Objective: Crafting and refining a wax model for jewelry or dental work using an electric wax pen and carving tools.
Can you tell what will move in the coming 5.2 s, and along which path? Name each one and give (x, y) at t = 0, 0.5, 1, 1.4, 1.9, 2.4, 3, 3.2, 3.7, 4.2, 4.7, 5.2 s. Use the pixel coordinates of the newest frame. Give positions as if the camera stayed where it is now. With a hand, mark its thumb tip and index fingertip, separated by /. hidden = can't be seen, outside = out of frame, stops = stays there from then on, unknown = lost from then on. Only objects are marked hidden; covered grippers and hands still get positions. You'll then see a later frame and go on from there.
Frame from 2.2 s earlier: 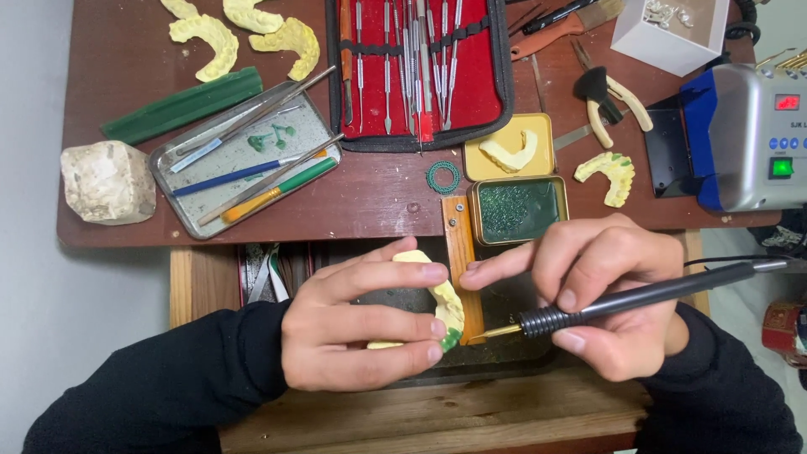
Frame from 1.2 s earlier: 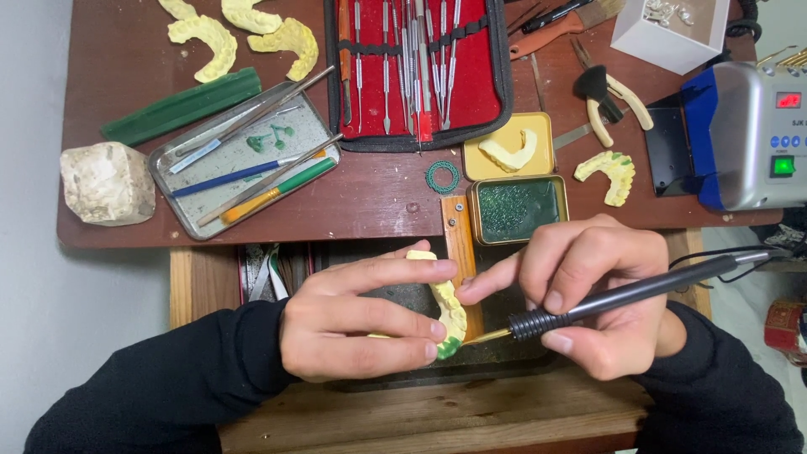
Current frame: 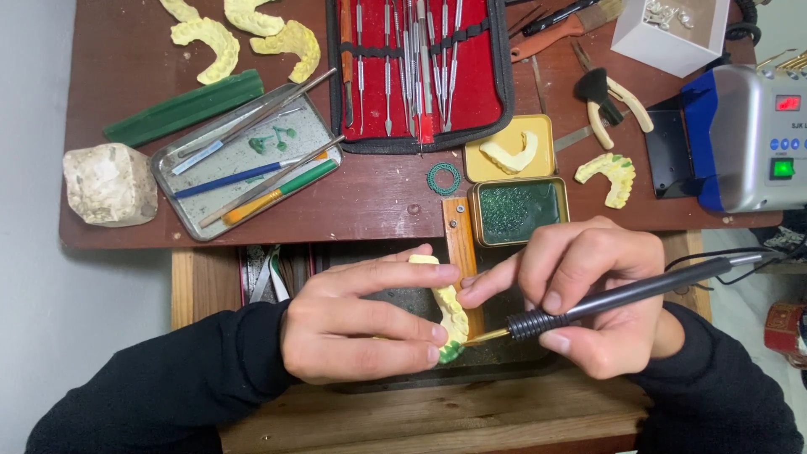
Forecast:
yellow dental model with green wax teeth: (449, 314) (412, 321) (412, 322) (412, 323) (413, 326) (412, 327) (412, 331) stops
black electric wax pen: (613, 299) (595, 294) (587, 290) stops
left hand: (417, 358)/(434, 354) (450, 349)/(412, 314) (453, 347)/(411, 310) (453, 349)/(414, 312) (453, 351)/(414, 314) (454, 350)/(414, 316) (453, 356)/(416, 322) (451, 360)/(414, 322) stops
right hand: (545, 332)/(559, 313) (556, 314)/(566, 287) (545, 311)/(560, 283) (543, 310)/(558, 286) (545, 310)/(556, 284) (544, 313)/(555, 287) (547, 310)/(556, 284) stops

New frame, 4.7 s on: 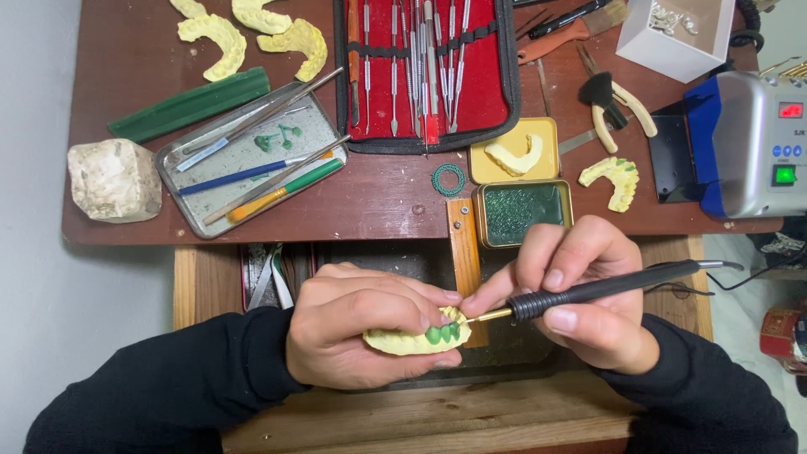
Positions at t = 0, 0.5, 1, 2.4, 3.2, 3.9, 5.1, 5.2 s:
yellow dental model with green wax teeth: (420, 334) (419, 336) (420, 336) (419, 316) (444, 301) (448, 299) (449, 307) (450, 307)
black electric wax pen: (591, 291) (591, 293) (590, 293) (626, 280) outside outside outside outside
left hand: (459, 363)/(423, 326) (461, 366)/(425, 328) (458, 365)/(423, 328) (436, 352)/(419, 294) (450, 332)/(428, 303) (453, 330)/(437, 300) (456, 340)/(440, 310) (456, 340)/(440, 310)
right hand: (558, 314)/(564, 287) (557, 314)/(561, 287) (558, 311)/(561, 285) (579, 288)/(583, 263) (720, 220)/(729, 212) outside (748, 176)/(752, 203) (742, 176)/(744, 201)

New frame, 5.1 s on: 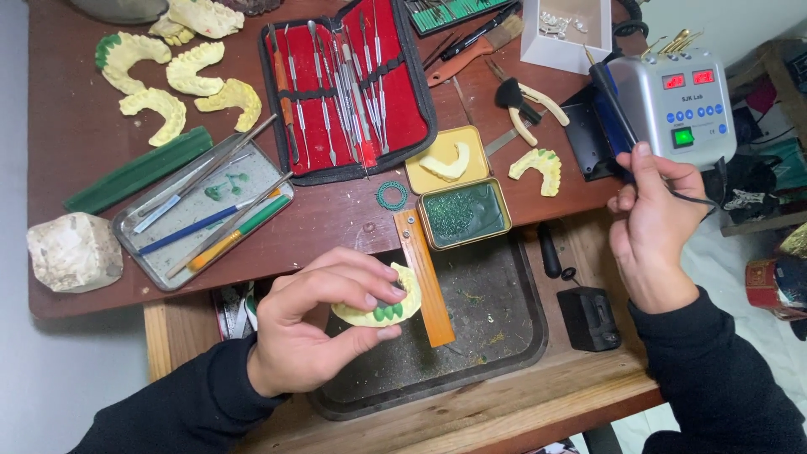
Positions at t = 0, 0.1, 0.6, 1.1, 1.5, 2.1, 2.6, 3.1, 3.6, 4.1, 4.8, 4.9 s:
yellow dental model with green wax teeth: (383, 304) (384, 303) (385, 304) (386, 300) (388, 297) (382, 305) (385, 306) (345, 307) (384, 270) (381, 268) (397, 272) (397, 273)
black electric wax pen: (618, 113) (616, 110) (622, 124) (584, 115) stops
thin metal needle file: (462, 100) (462, 100) (462, 100) (462, 100) (462, 100) (462, 100) (462, 100) (462, 100) (462, 100) (464, 88) (445, 272) (449, 276)
left hand: (396, 332)/(374, 308) (396, 332)/(374, 308) (398, 333)/(377, 309) (400, 328)/(376, 304) (398, 323)/(376, 298) (398, 332)/(375, 301) (401, 329)/(387, 297) (371, 333)/(372, 300) (386, 296)/(378, 243) (382, 287)/(374, 234) (395, 299)/(397, 261) (392, 297)/(399, 254)
right hand: (644, 144)/(654, 166) (639, 145)/(647, 166) (651, 172)/(646, 167) (628, 193)/(622, 235) (530, 291)/(556, 281) (411, 314)/(406, 284) (414, 320)/(411, 291) (482, 148)/(481, 143) (468, 94)/(486, 92) (464, 98)/(497, 92) (486, 273)/(463, 261) (483, 271)/(465, 272)

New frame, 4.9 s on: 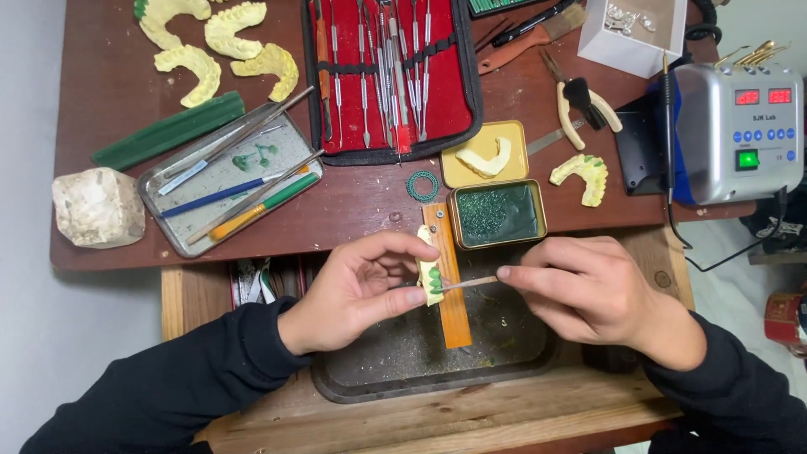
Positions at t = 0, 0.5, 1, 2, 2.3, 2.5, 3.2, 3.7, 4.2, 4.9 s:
thin metal needle file: (484, 280) (489, 278) (488, 281) (487, 273) (487, 269) (488, 268) (478, 279) (493, 279) (466, 280) (459, 282)
right hand: (521, 280)/(502, 279) (524, 275)/(511, 279) (524, 285)/(509, 287) (511, 271)/(496, 270) (511, 260)/(503, 265) (510, 258)/(503, 265) (508, 279)/(490, 268) (537, 276)/(518, 263) (496, 285)/(481, 271) (496, 294)/(476, 273)

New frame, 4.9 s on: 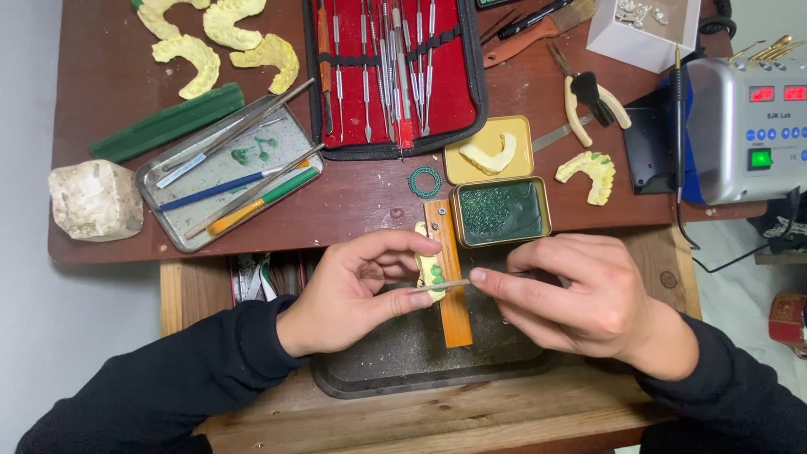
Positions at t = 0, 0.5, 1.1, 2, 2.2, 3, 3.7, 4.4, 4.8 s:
thin metal needle file: (459, 282) (455, 281) (481, 281) (476, 285) (484, 282) (488, 278) (471, 291) (490, 282) (480, 286)
right hand: (496, 294)/(477, 273) (492, 293)/(475, 272) (516, 279)/(495, 269) (507, 281)/(488, 271) (516, 278)/(497, 269) (516, 272)/(500, 263) (504, 287)/(484, 278) (526, 272)/(505, 266) (513, 279)/(495, 273)

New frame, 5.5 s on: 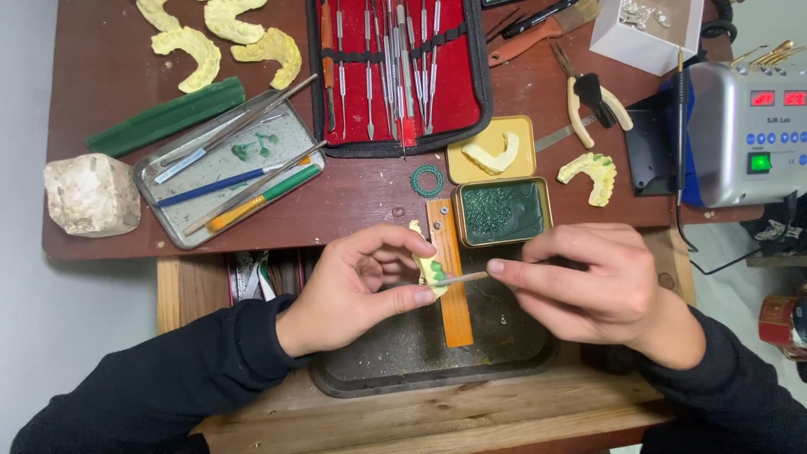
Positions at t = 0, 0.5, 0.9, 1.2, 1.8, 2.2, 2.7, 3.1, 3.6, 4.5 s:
yellow dental model with green wax teeth: (430, 266) (428, 263) (428, 264) (428, 264) (426, 261) (424, 262) (423, 261) (425, 262) (437, 270) (445, 273)
thin metal needle file: (474, 276) (452, 277) (458, 281) (454, 281) (445, 270) (449, 277) (446, 276) (445, 274) (473, 267) (456, 279)
left hand: (432, 300)/(433, 256) (431, 299)/(422, 256) (432, 301)/(426, 257) (434, 300)/(427, 253) (427, 294)/(421, 247) (427, 295)/(420, 248) (424, 290)/(420, 245) (425, 287)/(425, 240) (420, 272)/(446, 255) (431, 283)/(453, 262)
right hand: (511, 278)/(494, 266) (491, 290)/(473, 270) (495, 291)/(482, 276) (493, 295)/(477, 274) (477, 288)/(464, 267) (482, 289)/(469, 272) (480, 293)/(468, 273) (474, 279)/(461, 276) (507, 259)/(495, 250) (487, 275)/(473, 263)

